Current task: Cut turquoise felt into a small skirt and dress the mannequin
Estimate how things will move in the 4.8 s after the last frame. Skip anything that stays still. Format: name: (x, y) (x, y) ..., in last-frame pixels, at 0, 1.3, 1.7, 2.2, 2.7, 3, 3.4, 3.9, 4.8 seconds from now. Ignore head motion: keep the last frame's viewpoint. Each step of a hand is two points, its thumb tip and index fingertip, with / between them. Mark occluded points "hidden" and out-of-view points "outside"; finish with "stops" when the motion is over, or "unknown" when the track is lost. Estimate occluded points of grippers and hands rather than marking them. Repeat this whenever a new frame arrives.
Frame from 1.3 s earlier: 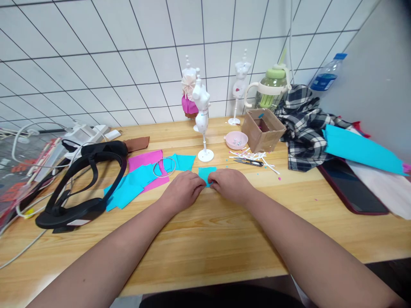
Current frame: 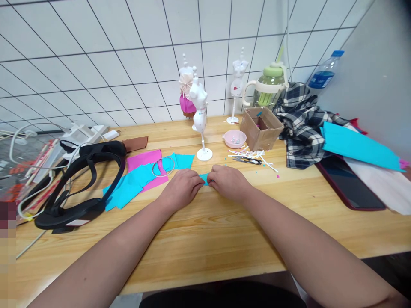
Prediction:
small turquoise felt skirt piece: (204, 179) (210, 184) (211, 182) (198, 167) (196, 173) (200, 176) (200, 177) (198, 178) (196, 176)
left hand: (203, 184)/(204, 185) (203, 183)/(204, 184) (202, 183)/(203, 182) (202, 172)/(201, 168) (196, 171)/(197, 171) (197, 175)/(199, 175) (198, 176)/(200, 175) (205, 181)/(205, 168) (198, 175)/(198, 176)
right hand: (211, 182)/(211, 184) (207, 185)/(208, 182) (208, 181)/(207, 183) (201, 170)/(200, 169) (202, 173)/(200, 165) (200, 176)/(201, 165) (201, 178)/(200, 175) (203, 171)/(203, 172) (233, 160)/(226, 162)

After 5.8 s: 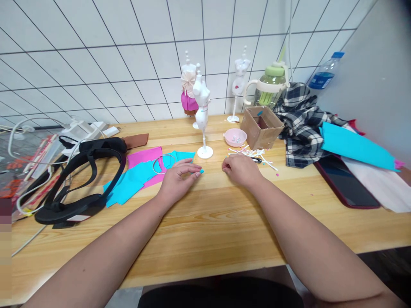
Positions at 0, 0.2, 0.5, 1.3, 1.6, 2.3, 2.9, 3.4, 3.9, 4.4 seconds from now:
small turquoise felt skirt piece: (200, 172) (201, 172) (199, 172) (197, 171) (197, 170) (214, 192) (208, 186) (208, 188) (204, 178) (200, 171)
left hand: (199, 173)/(201, 173) (199, 173)/(200, 173) (199, 172)/(199, 173) (198, 171)/(197, 172) (198, 171)/(197, 172) (213, 193)/(215, 193) (209, 186)/(211, 187) (208, 187)/(211, 187) (205, 178)/(206, 179) (203, 172)/(200, 172)
right hand: (227, 169)/(226, 171) (226, 166)/(225, 169) (226, 163)/(224, 163) (238, 161)/(234, 162) (243, 167)/(239, 169) (217, 169)/(216, 172) (221, 165)/(212, 160) (210, 177)/(209, 180) (216, 167)/(214, 169) (198, 176)/(205, 178)

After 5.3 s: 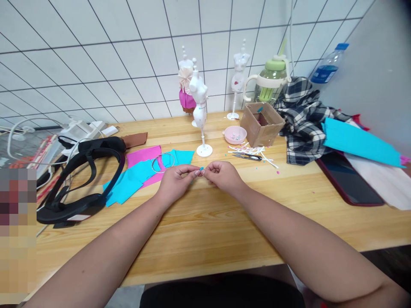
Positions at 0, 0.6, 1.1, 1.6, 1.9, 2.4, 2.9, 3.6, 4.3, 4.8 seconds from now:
small turquoise felt skirt piece: (201, 169) (201, 173) (207, 185) (192, 176) (200, 179) (186, 176) (194, 183) (194, 183) (193, 189) (197, 188)
left hand: (201, 171)/(201, 172) (199, 171)/(200, 173) (205, 185)/(205, 187) (197, 168)/(196, 172) (200, 179)/(201, 180) (199, 175)/(198, 178) (201, 175)/(201, 179) (194, 175)/(197, 175) (197, 182)/(199, 177) (202, 179)/(199, 178)
right hand: (201, 172)/(206, 176) (205, 174)/(203, 171) (208, 177)/(207, 178) (202, 172)/(198, 173) (205, 175)/(203, 176) (201, 176)/(203, 178) (201, 176)/(201, 172) (199, 177)/(198, 172) (203, 179)/(197, 178) (202, 178)/(199, 172)

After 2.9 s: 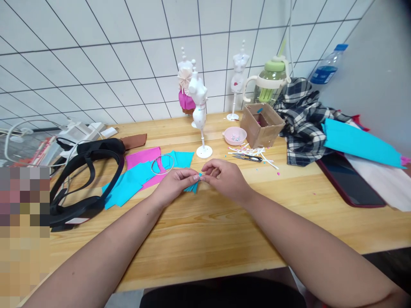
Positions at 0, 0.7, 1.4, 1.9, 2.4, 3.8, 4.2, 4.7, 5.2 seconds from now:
small turquoise felt skirt piece: (194, 185) (194, 185) (193, 191) (197, 190) (195, 184) (203, 177) (200, 184) (202, 181) (203, 186)
left hand: (201, 177)/(201, 181) (194, 177)/(197, 176) (197, 184)/(199, 179) (202, 180)/(199, 180) (196, 173)/(197, 172) (199, 172)/(200, 175) (201, 176)/(198, 176) (198, 176)/(197, 167) (196, 174)/(197, 165)

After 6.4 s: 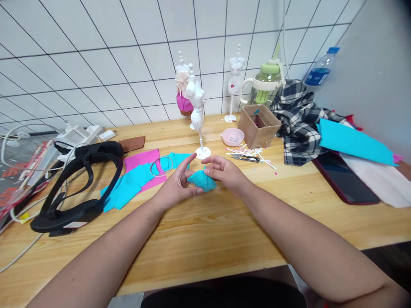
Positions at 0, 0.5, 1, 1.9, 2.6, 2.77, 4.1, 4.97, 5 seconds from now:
small turquoise felt skirt piece: (202, 181) (201, 174) (198, 169) (195, 174) (195, 171) (198, 168) (187, 161) (182, 173) (184, 172)
bare white mini mannequin: (198, 118) (198, 118) (198, 118) (198, 118) (198, 118) (198, 118) (171, 141) (186, 151) (186, 152)
left hand: (204, 191)/(196, 154) (195, 174)/(194, 154) (192, 173)/(195, 155) (205, 188)/(185, 148) (198, 181)/(183, 147) (191, 178)/(183, 149) (178, 150)/(185, 152) (176, 153)/(190, 173) (177, 153)/(191, 173)
right hand: (202, 174)/(201, 165) (204, 168)/(205, 161) (205, 164)/(207, 159) (204, 169)/(203, 165) (205, 165)/(202, 162) (207, 164)/(207, 158) (192, 152)/(195, 153) (190, 165)/(193, 162) (191, 164)/(193, 162)

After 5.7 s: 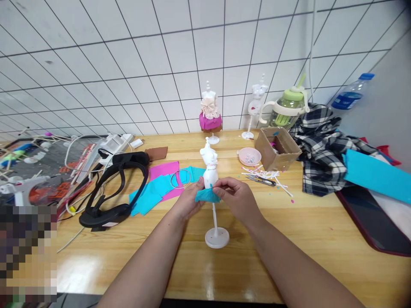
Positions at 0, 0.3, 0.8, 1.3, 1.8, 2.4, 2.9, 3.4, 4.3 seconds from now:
small turquoise felt skirt piece: (207, 195) (206, 200) (205, 220) (209, 213) (227, 208) (231, 208) (231, 208) (231, 208) hidden
bare white mini mannequin: (211, 179) (210, 181) (198, 171) (165, 164) (187, 168) (213, 185) (213, 191) stops
thin white tape roll: (182, 179) (182, 179) (182, 179) (182, 179) (182, 179) (182, 179) (182, 178) (186, 179) (196, 180)
left hand: (201, 176)/(214, 181) (203, 177)/(212, 182) (193, 169)/(201, 169) (158, 165)/(170, 159) (178, 165)/(190, 166) (205, 178)/(205, 180) (183, 184)/(182, 185) unknown
right hand: (213, 189)/(213, 188) (215, 190)/(215, 191) (216, 190)/(216, 192) (209, 205)/(200, 204) (232, 201)/(229, 201) (237, 183)/(235, 184) (230, 185)/(229, 186) (222, 190)/(220, 189) (210, 193)/(210, 185)

